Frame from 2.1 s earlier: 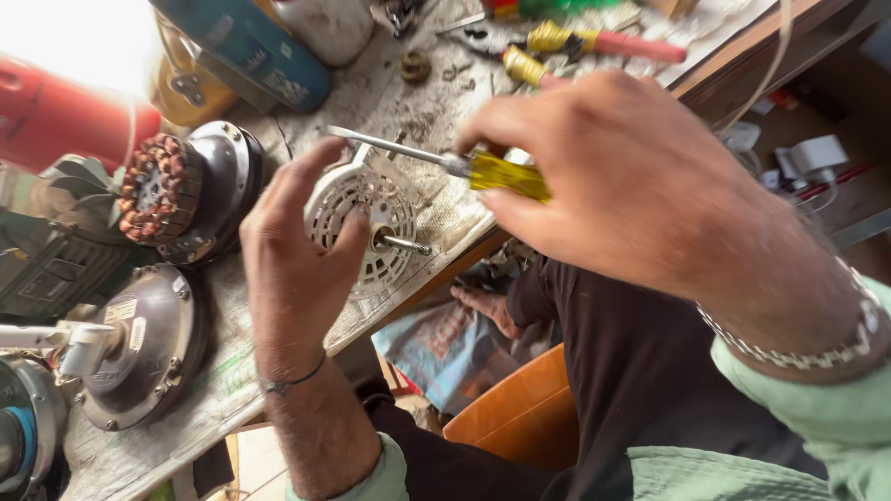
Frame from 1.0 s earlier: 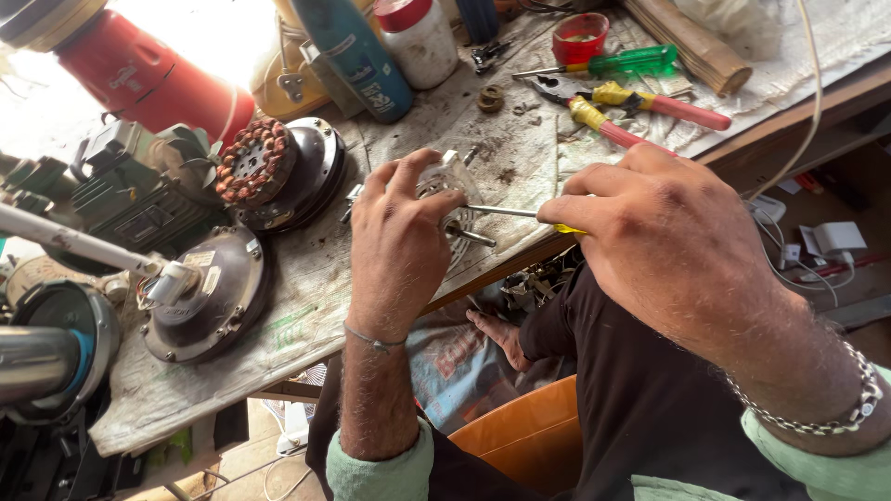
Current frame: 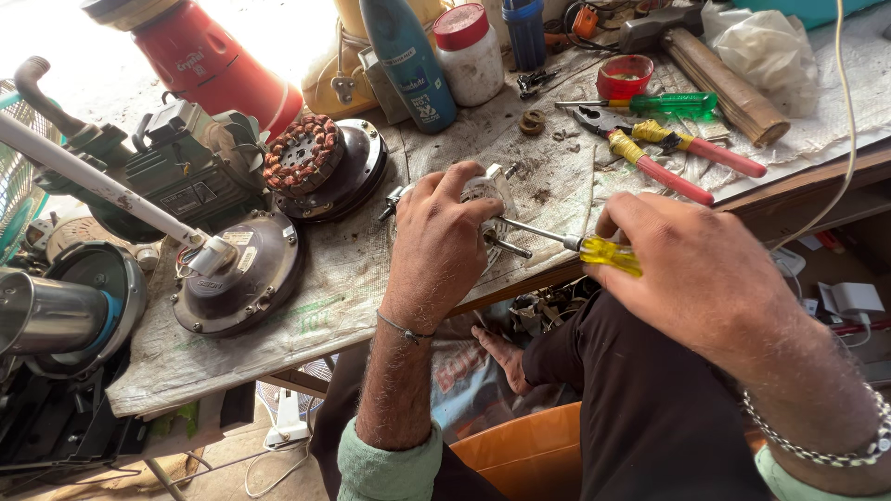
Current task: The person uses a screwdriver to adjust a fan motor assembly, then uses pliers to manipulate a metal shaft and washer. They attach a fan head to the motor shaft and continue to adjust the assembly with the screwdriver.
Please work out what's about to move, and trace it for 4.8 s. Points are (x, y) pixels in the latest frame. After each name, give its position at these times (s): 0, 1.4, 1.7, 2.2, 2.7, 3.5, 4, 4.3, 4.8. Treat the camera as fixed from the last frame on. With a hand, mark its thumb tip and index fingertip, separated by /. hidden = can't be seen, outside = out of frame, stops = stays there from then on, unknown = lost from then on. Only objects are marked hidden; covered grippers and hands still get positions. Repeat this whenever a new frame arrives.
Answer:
left hand: (471, 224)/(501, 211) (474, 222)/(502, 212) (472, 219)/(502, 207) (472, 215)/(500, 205) (476, 216)/(501, 204) (474, 209)/(496, 185) (476, 182)/(471, 174) (473, 179)/(466, 171) (476, 174)/(471, 166)
right hand: (578, 266)/(608, 229) (583, 265)/(614, 230) (594, 252)/(613, 251) (586, 238)/(603, 223) (584, 248)/(611, 230) (579, 268)/(603, 230) (585, 260)/(570, 234) (570, 254)/(590, 226) (573, 251)/(572, 224)

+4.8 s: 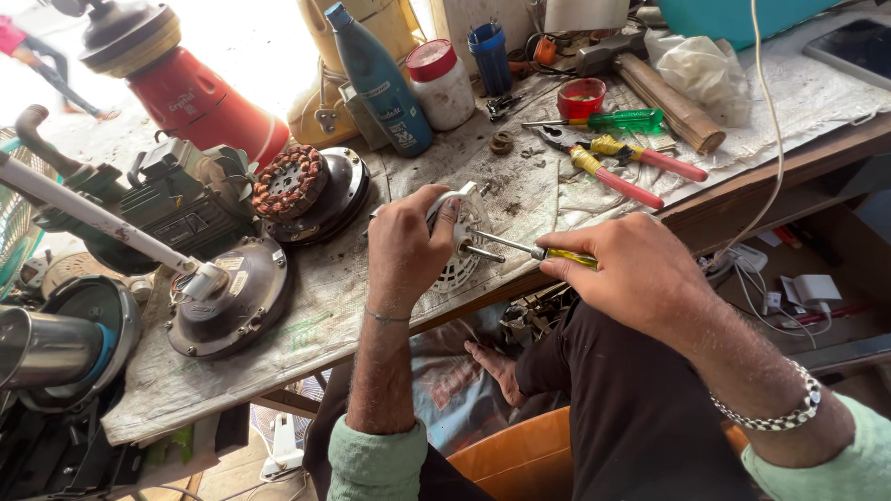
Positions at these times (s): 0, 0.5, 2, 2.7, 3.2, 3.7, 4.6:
yellow-handled screwdriver: (553, 255) (547, 257) (571, 246) (559, 257) (548, 259) (587, 243) (549, 261)
left hand: (454, 202)/(449, 195) (450, 207)/(448, 194) (459, 200)/(461, 191) (456, 198)/(428, 153) (461, 197)/(447, 165) (461, 197)/(444, 152) (468, 196)/(451, 158)
right hand: (548, 269)/(546, 244) (559, 274)/(539, 246) (566, 265)/(565, 227) (560, 282)/(557, 244) (546, 275)/(538, 256) (596, 264)/(585, 228) (556, 287)/(541, 257)

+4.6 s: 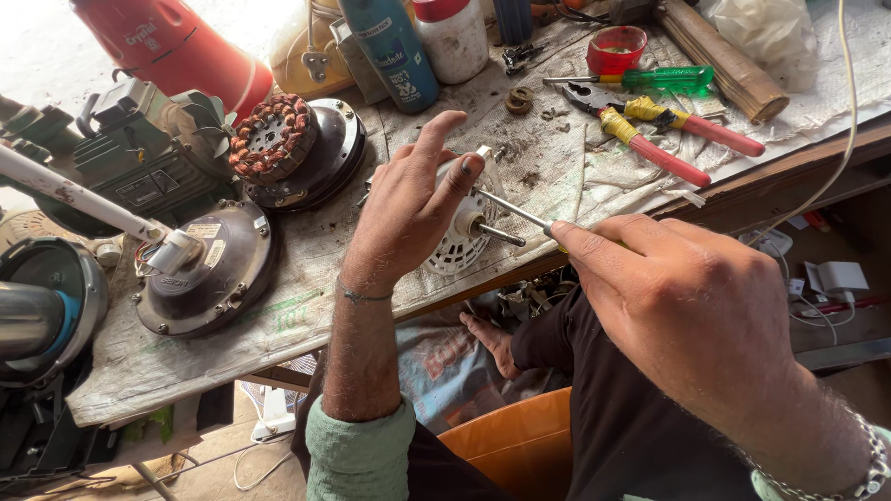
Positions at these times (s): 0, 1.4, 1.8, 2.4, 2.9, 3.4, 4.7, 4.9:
yellow-handled screwdriver: (568, 237) (606, 224) (582, 236) (574, 227) (513, 203) (490, 192) (555, 153) (571, 155)
left hand: (480, 159)/(461, 116) (543, 130)/(498, 111) (543, 140)/(481, 118) (541, 148)/(480, 131) (498, 58)/(475, 89) (472, 90)/(470, 101) (435, 201)/(434, 178) (439, 199)/(429, 171)
right hand: (574, 266)/(559, 232) (625, 256)/(608, 208) (594, 269)/(576, 227) (587, 261)/(578, 190) (474, 210)/(485, 199) (461, 195)/(472, 186) (519, 156)/(534, 183) (543, 163)/(556, 118)

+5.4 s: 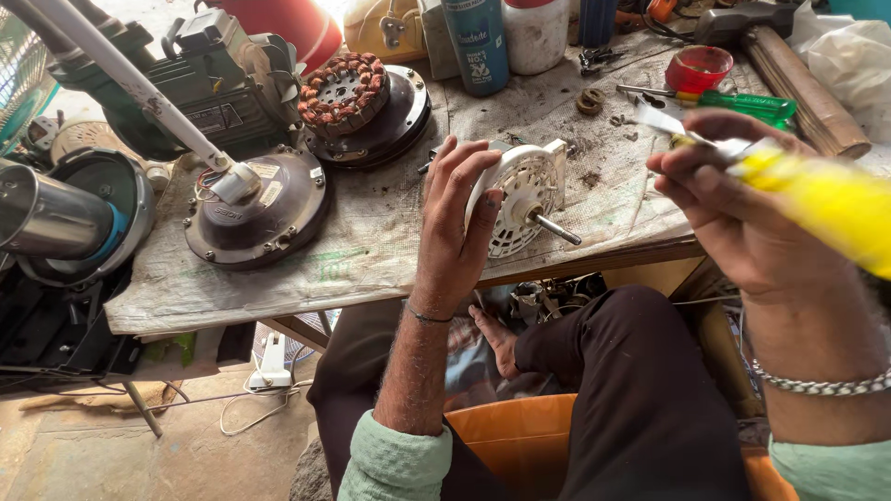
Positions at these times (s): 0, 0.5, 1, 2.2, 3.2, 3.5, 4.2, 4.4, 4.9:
yellow-handled screwdriver: (763, 166) (654, 224) (638, 229) (739, 196) (751, 191) (762, 192) (758, 192) (763, 195) (781, 193)
fan motor with white vented cover: (512, 202) (511, 202) (512, 201) (490, 196) (484, 194) stops
left hand: (498, 186)/(497, 154) (495, 187)/(495, 155) (498, 188)/(496, 154) (482, 157)/(498, 84) (483, 106)/(491, 76) (446, 65)/(453, 43) (503, 145)/(511, 45) (511, 150)/(525, 40) (507, 149)/(535, 41)
right hand: (697, 162)/(695, 123) (601, 210)/(579, 199) (589, 211)/(571, 198) (671, 172)/(654, 158) (678, 159)/(664, 153) (690, 159)/(676, 150) (689, 161)/(670, 148) (690, 162)/(675, 148) (706, 158)/(691, 144)

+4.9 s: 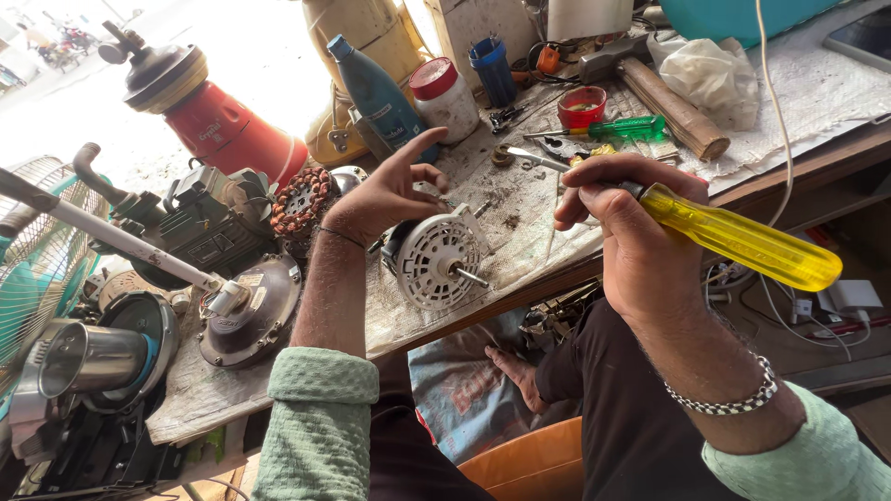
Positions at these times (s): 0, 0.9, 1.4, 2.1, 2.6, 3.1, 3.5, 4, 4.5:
yellow-handled screwdriver: (661, 205) (554, 229) (522, 245) (484, 241) (523, 238) (551, 211) (544, 213) (532, 216) (532, 216)
fan motor with white vented cover: (436, 259) (448, 244) (448, 248) (443, 257) (450, 248) (451, 243) (451, 246) (430, 248) (444, 242)
red and yellow pliers: (599, 157) (599, 157) (599, 157) (599, 157) (599, 157) (599, 157) (599, 157) (599, 157) (618, 154)
left hand: (452, 212)/(454, 119) (483, 253)/(421, 220) (463, 278)/(398, 205) (498, 295)/(413, 214) (467, 281)/(400, 216) (413, 277)/(420, 298) (424, 285)/(416, 289) (434, 283)/(436, 323) (459, 273)/(476, 294)
right hand: (594, 190)/(576, 182) (502, 223)/(501, 210) (499, 257)/(504, 238) (471, 242)/(467, 228) (509, 245)/(502, 234) (572, 194)/(543, 188) (507, 204)/(510, 186) (469, 270)/(435, 207) (609, 188)/(632, 143)

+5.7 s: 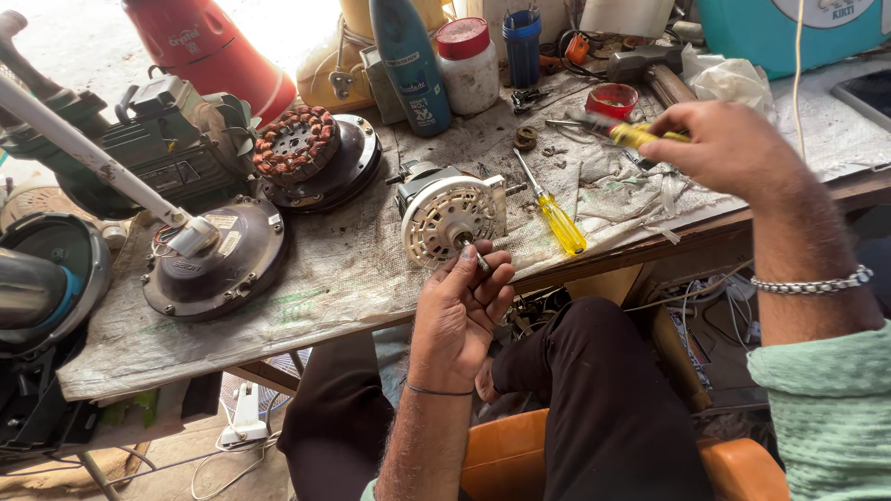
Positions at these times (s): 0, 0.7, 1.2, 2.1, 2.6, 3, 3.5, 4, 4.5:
yellow-handled screwdriver: (547, 205) (547, 205) (547, 205) (547, 205) (547, 205) (547, 205) (547, 205) (592, 137) (561, 182)
fan motor with white vented cover: (450, 213) (452, 214) (452, 214) (431, 219) (423, 225) stops
red and yellow pliers: (645, 141) (621, 172) (621, 172) (611, 169) (655, 108) (652, 115) (644, 155) stops
green-handled screwdriver: hidden (641, 74) (617, 139) (628, 138) stops
small red plastic cup: (611, 103) (616, 89) (610, 106) (610, 106) (610, 106) (610, 106) (580, 126) stops
left hand: (465, 251)/(482, 248) (468, 255)/(487, 245) (476, 250)/(479, 252) (442, 252)/(452, 259) (431, 258)/(442, 268) (423, 260)/(437, 268) (419, 264)/(433, 272) (427, 266)/(442, 271) (421, 267)/(438, 267)
right hand: (643, 151)/(657, 141) (639, 98)/(649, 63) (625, 156)/(628, 142) (598, 188)/(609, 148) (653, 107)/(655, 104) (639, 120)/(648, 100) (530, 228)/(546, 182) (594, 148)/(590, 111) (568, 197)/(559, 160)

